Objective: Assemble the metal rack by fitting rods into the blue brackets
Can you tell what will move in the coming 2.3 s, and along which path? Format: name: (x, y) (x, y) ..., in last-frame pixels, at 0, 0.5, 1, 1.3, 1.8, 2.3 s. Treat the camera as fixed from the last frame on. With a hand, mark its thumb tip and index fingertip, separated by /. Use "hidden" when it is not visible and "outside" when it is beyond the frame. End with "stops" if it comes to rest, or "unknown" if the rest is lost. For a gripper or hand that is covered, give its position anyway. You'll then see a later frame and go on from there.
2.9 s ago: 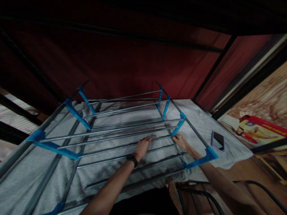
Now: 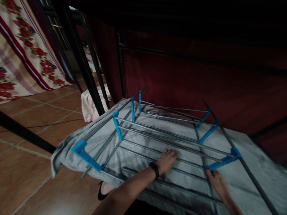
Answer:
thin metal rod: (157, 151) (161, 154) (161, 154) (162, 155) (162, 155) (165, 156)
left hand: (175, 162)/(177, 158) (112, 143)/(112, 136) (119, 147)/(118, 138) (122, 139)/(123, 134) (122, 139)/(123, 138) (123, 142)/(125, 141)

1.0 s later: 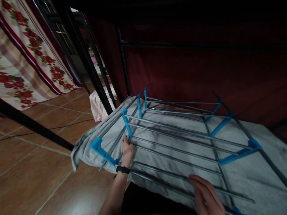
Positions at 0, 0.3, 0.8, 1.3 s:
left hand: (130, 143)/(128, 134) (131, 135)/(132, 130) (131, 135)/(132, 133) (133, 138)/(134, 137)

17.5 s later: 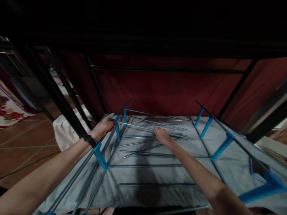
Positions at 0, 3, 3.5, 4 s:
thin metal rod: (146, 128) (147, 119) stops
right hand: (155, 133)/(154, 129) (200, 129)/(196, 128) (159, 132)/(158, 126) (158, 129)/(155, 125)

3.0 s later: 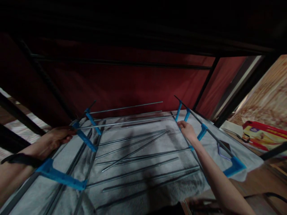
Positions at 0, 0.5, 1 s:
right hand: (180, 125)/(177, 124) (142, 133)/(140, 126) (141, 129)/(138, 125)

